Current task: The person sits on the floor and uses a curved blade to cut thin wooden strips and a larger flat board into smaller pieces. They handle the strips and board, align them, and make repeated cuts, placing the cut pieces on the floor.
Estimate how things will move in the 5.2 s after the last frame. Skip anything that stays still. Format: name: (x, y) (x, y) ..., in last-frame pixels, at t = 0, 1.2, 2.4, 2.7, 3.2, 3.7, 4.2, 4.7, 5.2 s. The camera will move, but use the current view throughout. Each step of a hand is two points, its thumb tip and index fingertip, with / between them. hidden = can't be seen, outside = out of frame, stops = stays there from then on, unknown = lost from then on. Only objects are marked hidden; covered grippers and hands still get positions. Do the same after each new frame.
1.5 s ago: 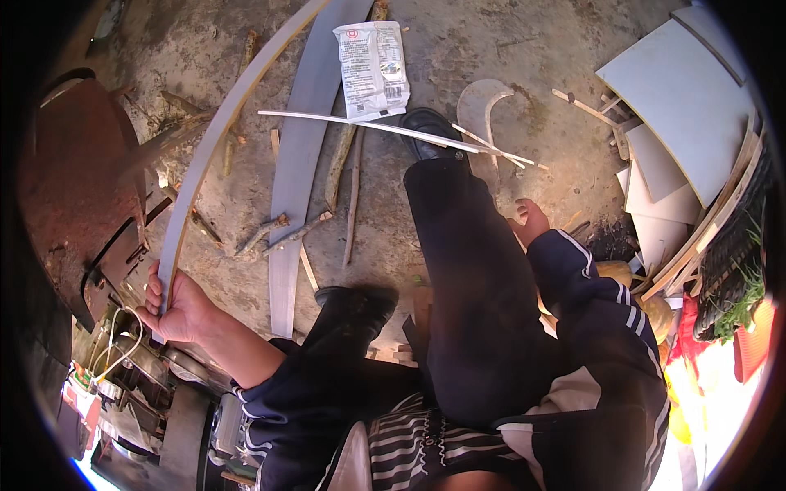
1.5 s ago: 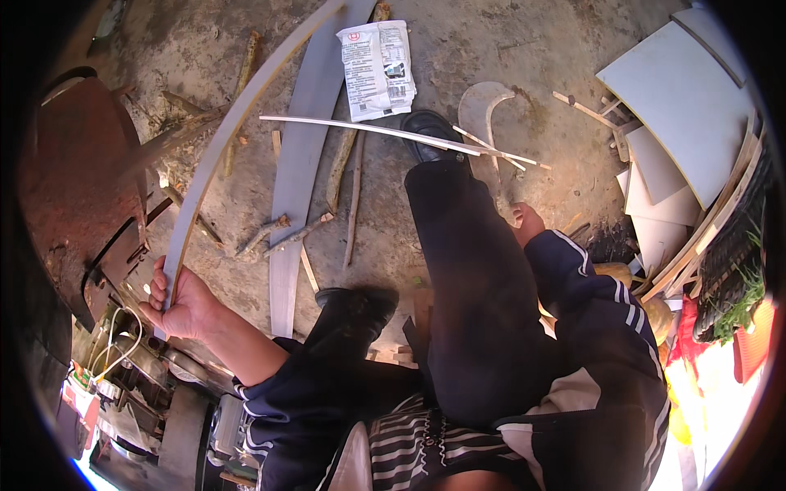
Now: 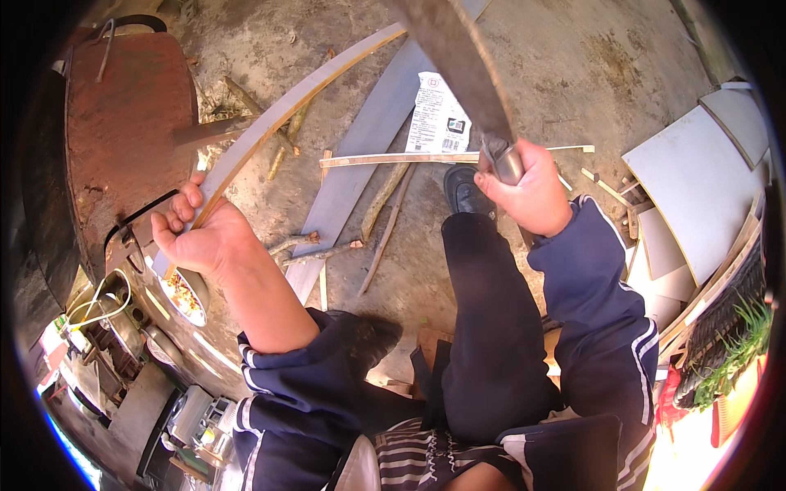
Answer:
curved billhook blade: (473, 80) (446, 130) (471, 140) (464, 142) (533, 176) (564, 201) stops
long narrow gray wooden strip: (268, 123) (310, 166) (329, 151) stops
short gray wooden strip: hidden (236, 197) (236, 197) (257, 202) (281, 203) stops
thin pale wooden stick: (608, 188) (608, 188) (608, 188) (608, 188) (608, 188) (608, 188) (608, 188) (604, 191) (557, 186)
left hand: (157, 212)/(177, 229) (236, 224)/(246, 214) (261, 231)/(236, 226) (269, 233)/(259, 228) (283, 240)/(269, 222) (293, 251)/(290, 231) (314, 263)/(314, 242) (323, 272)/(322, 251) (326, 274)/(327, 253)
right hand: (482, 178)/(484, 166) (478, 221)/(477, 210) (506, 239)/(505, 227) (498, 238)/(497, 226) (535, 252)/(540, 244) (564, 259)/(578, 245) (612, 232)/(619, 218) (592, 190)/(591, 180) (507, 191)/(506, 184)

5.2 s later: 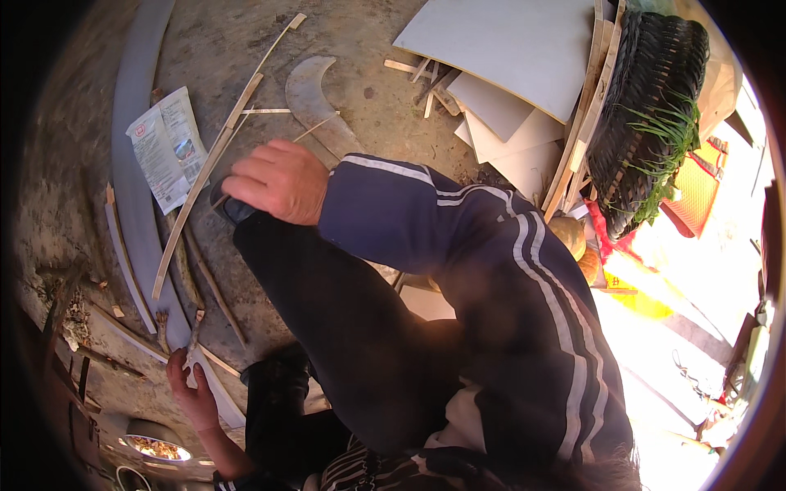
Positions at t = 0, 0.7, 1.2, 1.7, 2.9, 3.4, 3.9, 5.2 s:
thin pale wooden stick: (280, 152) (170, 308) (185, 323) (183, 338) (183, 337) (184, 341) (187, 335) (236, 260)
long dark wooden stick: hidden hidden hidden hidden (429, 77) (395, 112) (248, 127) (217, 242)
wide gray board with yellow underside: (133, 203) (133, 203) (133, 203) (133, 203) (133, 203) (133, 203) (133, 203) (163, 242)
left hand: (194, 366)/(181, 349) (179, 316)/(186, 301) (158, 313)/(167, 295) (151, 323)/(160, 319) (155, 325)/(164, 319) (157, 328)/(165, 323) (163, 327)/(170, 320) (186, 360)/(174, 359)
right hand: (246, 191)/(239, 187) (163, 295)/(157, 289) (209, 335)/(205, 333) (403, 119)/(421, 96) (402, 90)/(416, 85) (359, 171)/(357, 153) (325, 190)/(306, 180) (318, 176)/(292, 158)

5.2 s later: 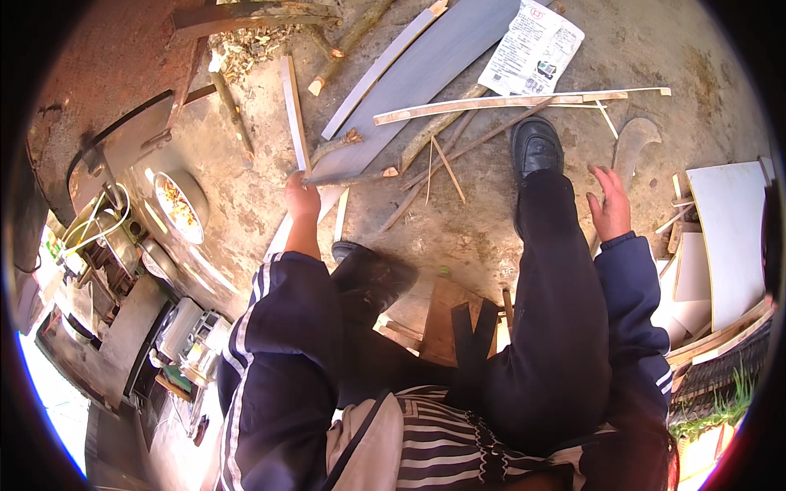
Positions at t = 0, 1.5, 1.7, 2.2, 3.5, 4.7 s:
wide gray board with yellow underside: (411, 88) (353, 109) (317, 142) (225, 323) (283, 461) (279, 397)
left hand: (309, 183)/(297, 171) (239, 249)/(237, 245) (200, 306)/(195, 302) (181, 393)/(187, 392) (212, 482)/(204, 485) (215, 449)/(229, 450)
right hand: (592, 197)/(593, 167) (571, 186)/(568, 162) (588, 219)/(591, 193) (636, 312)/(656, 297) (330, 413)/(290, 441) (386, 327)/(320, 334)

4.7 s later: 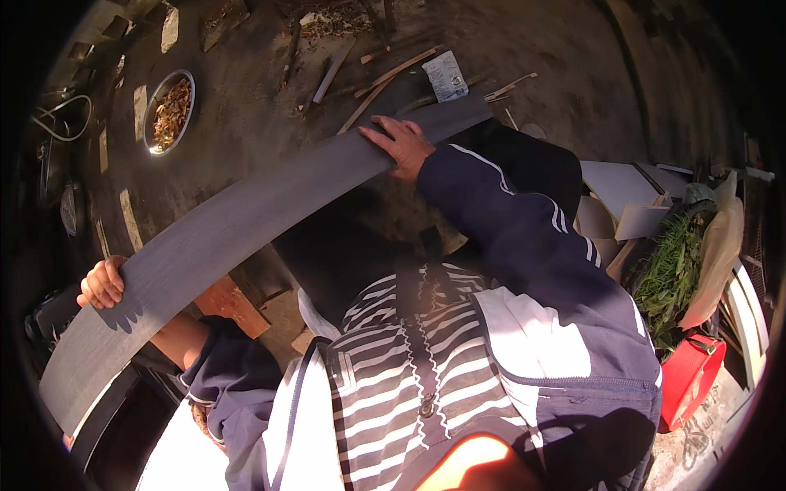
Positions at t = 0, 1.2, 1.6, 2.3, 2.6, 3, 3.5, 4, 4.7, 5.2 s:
wide gray board with yellow underside: (252, 211) (241, 164) (236, 169) (212, 206) (211, 215) (208, 222) (222, 201) (232, 166) (225, 136) (218, 150)
small black object: hidden hidden hidden hidden hidden hidden (330, 358) (255, 330) (228, 310) (223, 311)
left hand: (81, 296)/(101, 308) (351, 340)/(334, 337) (356, 344)/(344, 330) (359, 345)/(339, 341) (363, 349)/(344, 343) (365, 355)/(349, 349) (345, 366)/(338, 360) (234, 335)/(239, 333) (215, 313)/(221, 317) (223, 336)/(225, 334)
right hand: (390, 170)/(361, 129) (325, 170)/(277, 117) (333, 170)/(292, 106) (339, 185)/(287, 133) (338, 190)/(284, 141) (335, 191)/(280, 147) (339, 184)/(284, 140) (338, 189)/(287, 145) (326, 177)/(278, 133) (325, 184)/(274, 144)

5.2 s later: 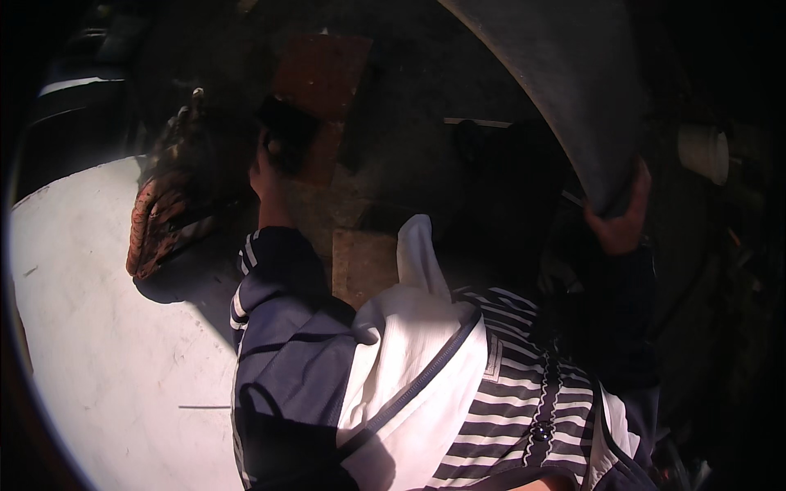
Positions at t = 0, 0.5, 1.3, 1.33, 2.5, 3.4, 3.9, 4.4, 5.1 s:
wide gray board with yellow underside: (571, 68) (594, 96) (555, 150) (552, 149) (544, 120) (692, 226) (734, 283) (701, 178) (626, 72)
left hand: (261, 150)/(260, 149) (277, 159)/(269, 161) (170, 160)/outside (162, 137)/outside outside unknown
right hand: (591, 195)/(634, 155) (601, 203)/(645, 168) (557, 201)/(584, 159) (558, 201)/(585, 159) (569, 295)/(597, 260) (534, 283)/(567, 242) (545, 259)/(570, 228) (577, 252)/(598, 229) (600, 285)/(621, 271)

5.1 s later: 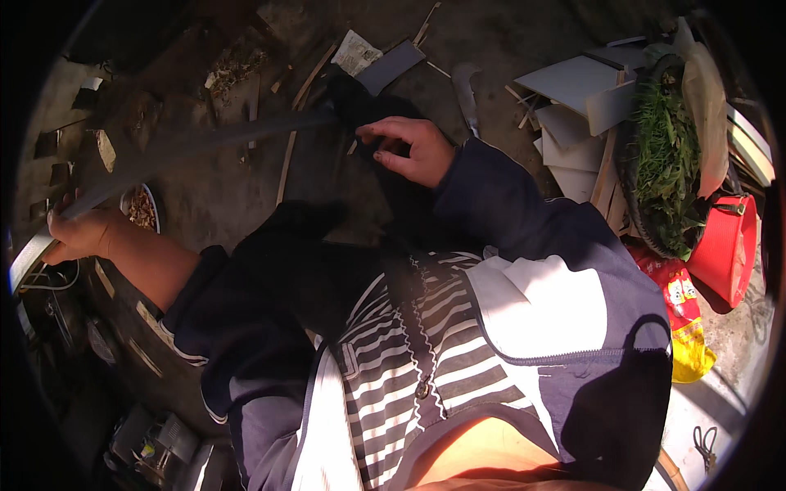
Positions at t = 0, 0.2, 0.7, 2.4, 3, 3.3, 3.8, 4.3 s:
wide gray board with yellow underside: (178, 147) (177, 177) (153, 190) (201, 188) (224, 176) (220, 179) (220, 185) (219, 85)
left hand: (58, 212)/(45, 241) (65, 251)/(55, 291) (73, 224)/(55, 244) (155, 260)/(154, 260) (190, 215)/(196, 208) (189, 221)/(195, 212) (198, 211)/(203, 205) (269, 98)/(252, 92)
right hand: (379, 157)/(360, 133) (375, 158)/(357, 134) (247, 182)/(215, 143) (396, 73)/(387, 38) (422, 121)/(405, 79) (410, 125)/(389, 83) (346, 131)/(324, 109) (305, 124)/(287, 99)

